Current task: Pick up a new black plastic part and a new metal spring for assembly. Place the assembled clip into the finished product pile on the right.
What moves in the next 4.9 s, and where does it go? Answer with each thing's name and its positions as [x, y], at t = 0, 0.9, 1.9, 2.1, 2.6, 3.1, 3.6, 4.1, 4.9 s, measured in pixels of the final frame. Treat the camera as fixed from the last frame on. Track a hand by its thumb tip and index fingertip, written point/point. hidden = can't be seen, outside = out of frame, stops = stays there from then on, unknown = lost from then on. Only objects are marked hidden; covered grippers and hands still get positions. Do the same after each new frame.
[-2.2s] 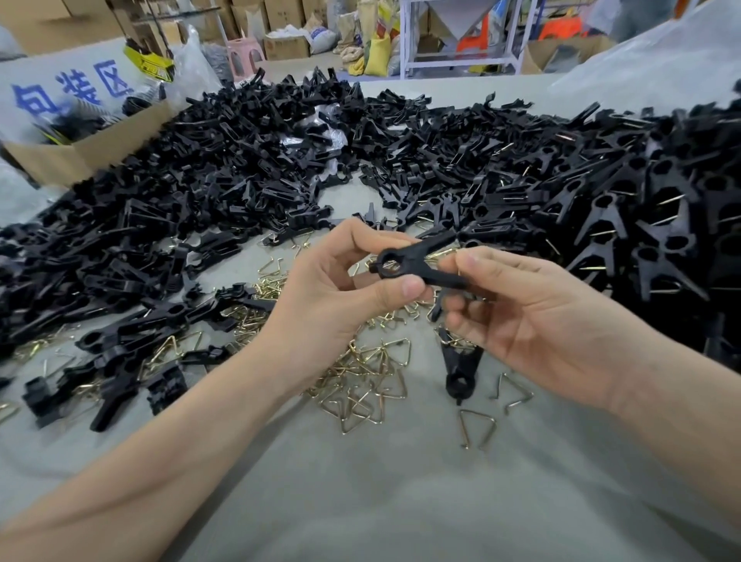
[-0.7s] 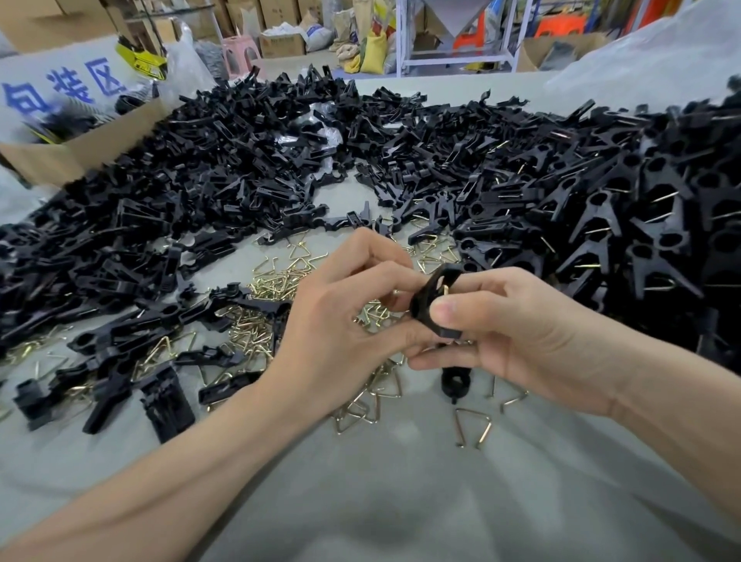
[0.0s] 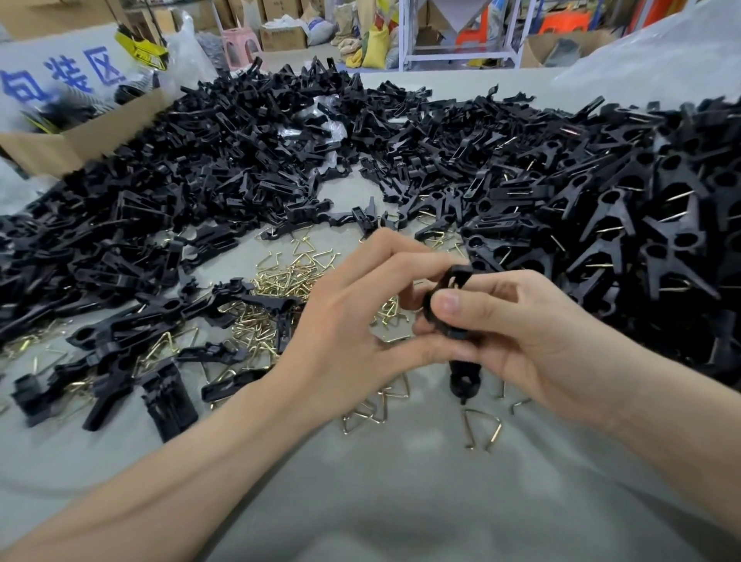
black plastic spring clip: [447, 304] [416, 288] [690, 131] outside stops
black plastic clip half: hidden hidden hidden [293, 252] [283, 242] [314, 239] [352, 240] [377, 247] [390, 242]
black plastic clip half: hidden hidden hidden hidden [372, 220] [337, 212] [424, 235] [413, 259] [420, 261]
left hand: [475, 335]/[458, 257] [441, 314]/[420, 230] [318, 261]/[316, 254] [302, 267]/[314, 257] [290, 243]/[309, 228] [337, 219]/[330, 167] [367, 235]/[339, 171] [391, 257]/[383, 223] [387, 256]/[401, 251]
right hand: [446, 314]/[415, 326] [445, 344]/[424, 258] [632, 148]/outside [618, 140]/[707, 50] [354, 228]/[353, 189] [339, 229]/[331, 217] [419, 239]/[419, 241] [420, 275]/[404, 243] [427, 261]/[423, 248]

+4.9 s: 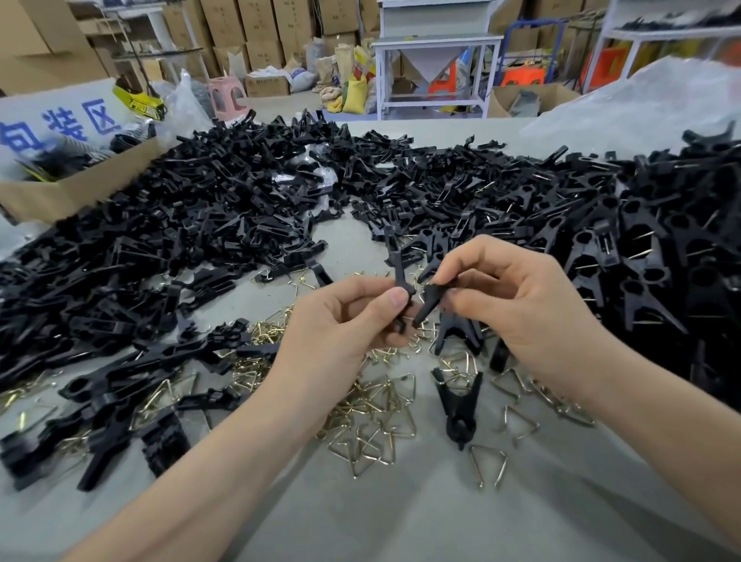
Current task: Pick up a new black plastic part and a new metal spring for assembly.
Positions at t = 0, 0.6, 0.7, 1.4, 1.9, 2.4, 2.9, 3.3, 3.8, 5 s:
black plastic clip half: [401, 282] [402, 287] [403, 288] [406, 291] [408, 294] [412, 325] [388, 300] [413, 325] [451, 365] [414, 293]
black plastic clip half: [431, 299] [441, 267] [437, 274] [430, 281] [430, 289] [427, 310] [394, 284] [405, 301] [425, 354] [411, 274]
left hand: [401, 296]/[410, 290] [409, 308]/[406, 288] [411, 308]/[409, 295] [417, 308]/[422, 290] [420, 316]/[427, 300] [443, 352]/[448, 283] [434, 311]/[402, 285] [399, 264]/[417, 303] [442, 352]/[480, 331] [410, 304]/[401, 271]
right hand: [436, 299]/[434, 287] [444, 281]/[434, 291] [439, 285]/[432, 297] [428, 293]/[419, 304] [426, 297]/[419, 311] [430, 318]/[433, 323] [411, 335]/[406, 297] [433, 320]/[410, 287] [444, 344]/[400, 300] [469, 282]/[459, 277]

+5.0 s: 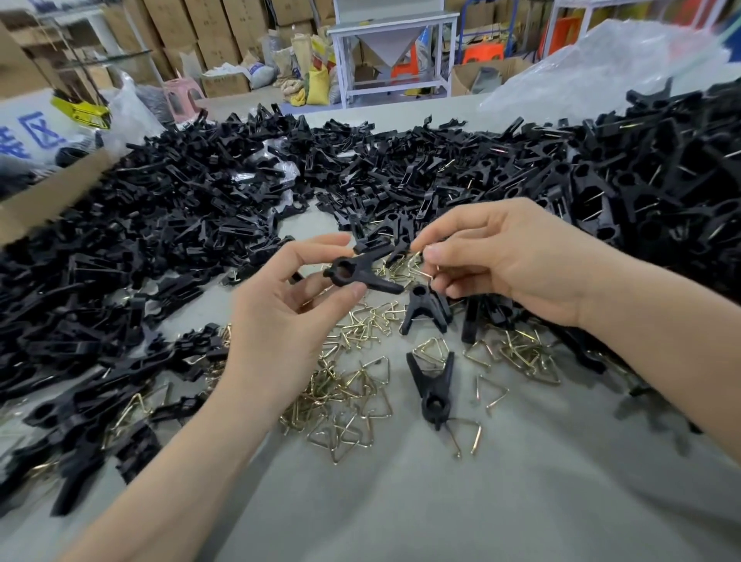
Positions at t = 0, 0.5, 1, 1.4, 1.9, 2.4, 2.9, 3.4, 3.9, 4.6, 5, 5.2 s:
black plastic clip half: [368, 278] [370, 274] [380, 285] [387, 292] [388, 289] [389, 288] [385, 288] [384, 286] [384, 285] [384, 301] [383, 307] [381, 306]
black plastic clip half: [364, 260] [357, 255] [370, 266] [377, 274] [377, 271] [376, 271] [374, 270] [372, 269] [374, 267] [379, 276] [378, 282] [376, 284]
brass wire spring: [418, 265] [403, 244] [397, 257] [401, 266] [400, 261] [402, 260] [397, 263] [396, 259] [399, 257] [390, 289] [390, 300] [389, 299]
left hand: [366, 289]/[354, 257] [367, 295]/[345, 271] [385, 307]/[360, 283] [396, 313]/[374, 289] [399, 314]/[376, 287] [398, 312]/[374, 291] [395, 313]/[371, 288] [393, 310]/[365, 286] [391, 310]/[368, 284] [398, 312]/[388, 279] [403, 314]/[391, 273] [407, 314]/[395, 266]
right hand: [424, 261]/[413, 257] [409, 247]/[411, 243] [404, 251]/[410, 250] [405, 263]/[411, 260] [406, 258]/[412, 257] [402, 254]/[406, 260] [398, 258]/[399, 263] [398, 261]/[394, 266] [400, 266]/[396, 272] [386, 277]/[342, 286] [378, 285]/[341, 297] [382, 282]/[345, 305]

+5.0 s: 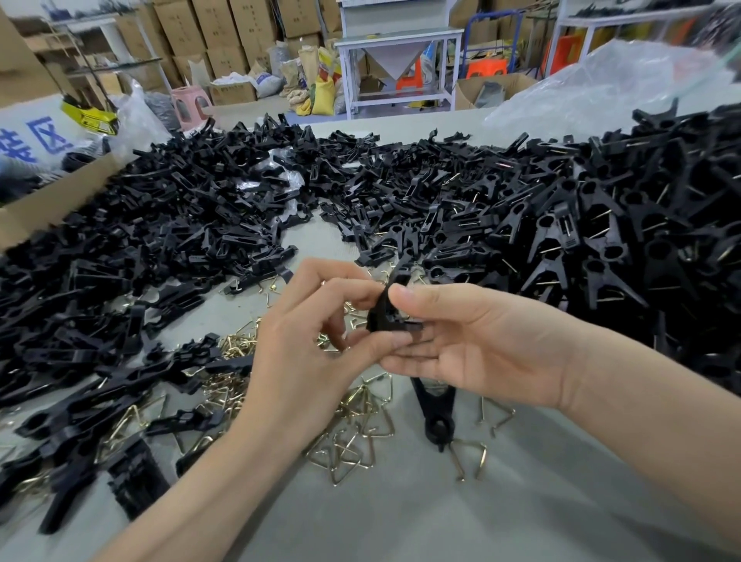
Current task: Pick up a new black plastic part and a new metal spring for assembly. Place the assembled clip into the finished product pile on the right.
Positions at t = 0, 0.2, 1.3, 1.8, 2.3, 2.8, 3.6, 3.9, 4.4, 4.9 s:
black plastic clip half: [390, 322] [388, 322] [390, 326] [390, 313] [392, 326] [546, 190] hidden hidden hidden hidden
black plastic clip half: [386, 297] [384, 299] [379, 299] [376, 293] [392, 304] [543, 178] hidden hidden hidden hidden
black plastic clip half: hidden hidden hidden hidden hidden hidden [203, 264] [348, 270] [386, 307] [399, 318]
black plastic clip half: hidden hidden [288, 287] [288, 287] [288, 287] [288, 287] [293, 277] [373, 272] [453, 291] [425, 310]
left hand: [410, 330]/[398, 288] [414, 330]/[403, 281] [418, 332]/[400, 272] [406, 314]/[408, 275] [397, 333]/[400, 302] [271, 277]/[233, 234] [218, 271]/[210, 219] [329, 312]/[352, 278] [388, 329]/[385, 289] [411, 334]/[403, 300]
right hand: [386, 301]/[346, 311] [390, 298]/[350, 319] [389, 290]/[350, 330] [392, 282]/[341, 316] [397, 366]/[396, 309] [514, 210]/[555, 172] [301, 287]/[290, 286] [391, 303]/[376, 274] [439, 295]/[431, 272] [425, 316]/[425, 302]

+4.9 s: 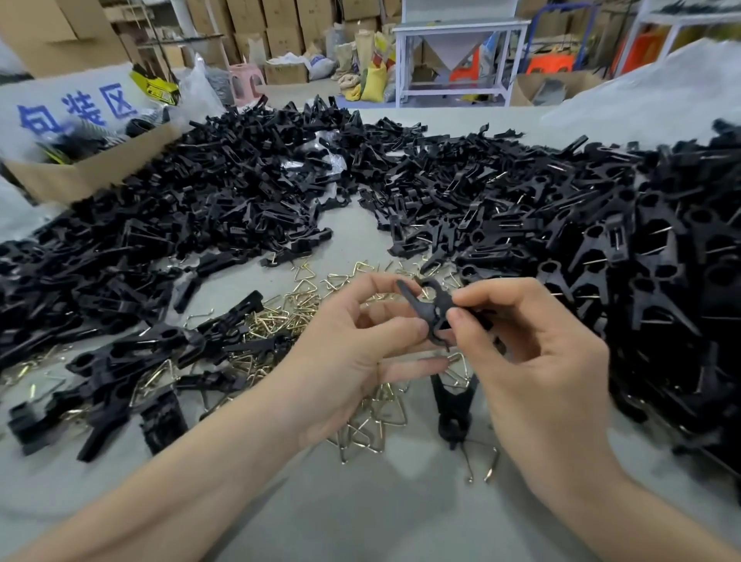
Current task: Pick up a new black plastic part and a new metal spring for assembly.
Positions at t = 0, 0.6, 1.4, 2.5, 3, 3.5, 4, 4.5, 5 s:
black plastic clip half: [424, 312] [407, 285] [414, 310] [413, 321] [405, 302] [407, 311] [434, 329] [429, 328] [436, 335]
black plastic clip half: [452, 305] [441, 303] [441, 311] [433, 320] [408, 294] [409, 298] [435, 316] [429, 315] [437, 323]
brass wire spring: hidden hidden hidden hidden [458, 372] [459, 378] [469, 316] [476, 314] [463, 321]
left hand: [433, 329]/[430, 294] [395, 306]/[426, 308] [426, 318]/[416, 279] [428, 324]/[426, 281] [417, 316]/[400, 286] [408, 323]/[400, 298] [435, 343]/[419, 315] [434, 340]/[412, 311] [440, 349]/[417, 316]
right hand: [451, 313]/[452, 299] [435, 316]/[434, 294] [430, 323]/[431, 305] [435, 327]/[423, 303] [488, 291]/[482, 288] [444, 362]/[453, 363] [468, 317]/[470, 312] [472, 304]/[471, 303] [458, 321]/[458, 319]

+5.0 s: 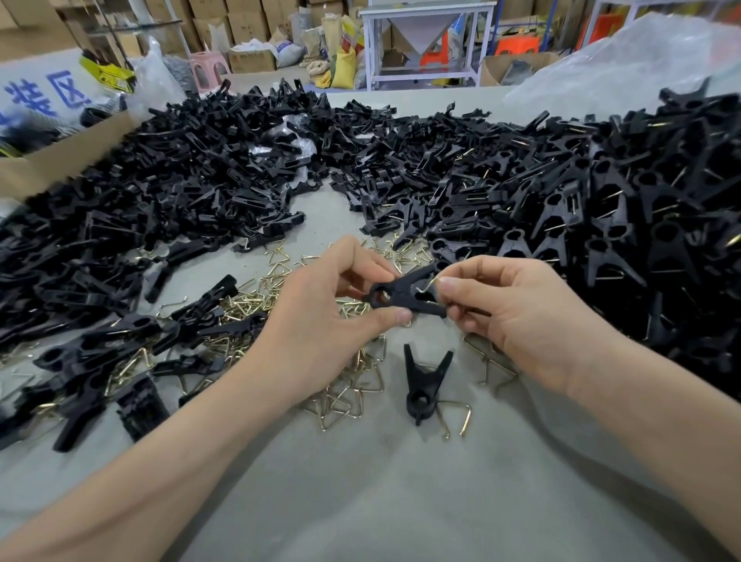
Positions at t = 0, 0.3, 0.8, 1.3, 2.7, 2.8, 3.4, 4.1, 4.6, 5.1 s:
left hand: [413, 317]/[388, 285] [419, 323]/[401, 286] [411, 326]/[395, 289] [405, 302]/[411, 262] [396, 310]/[398, 279] [395, 311]/[397, 281] [399, 313]/[401, 282] [419, 317]/[411, 281] [427, 308]/[427, 258] [437, 313]/[427, 267]
right hand: [430, 291]/[429, 288] [426, 291]/[430, 291] [431, 282]/[435, 285] [445, 258]/[447, 258] [427, 280]/[436, 285] [426, 281]/[435, 286] [432, 278]/[444, 280] [429, 282]/[414, 285] [419, 277]/[378, 306] [422, 277]/[393, 313]

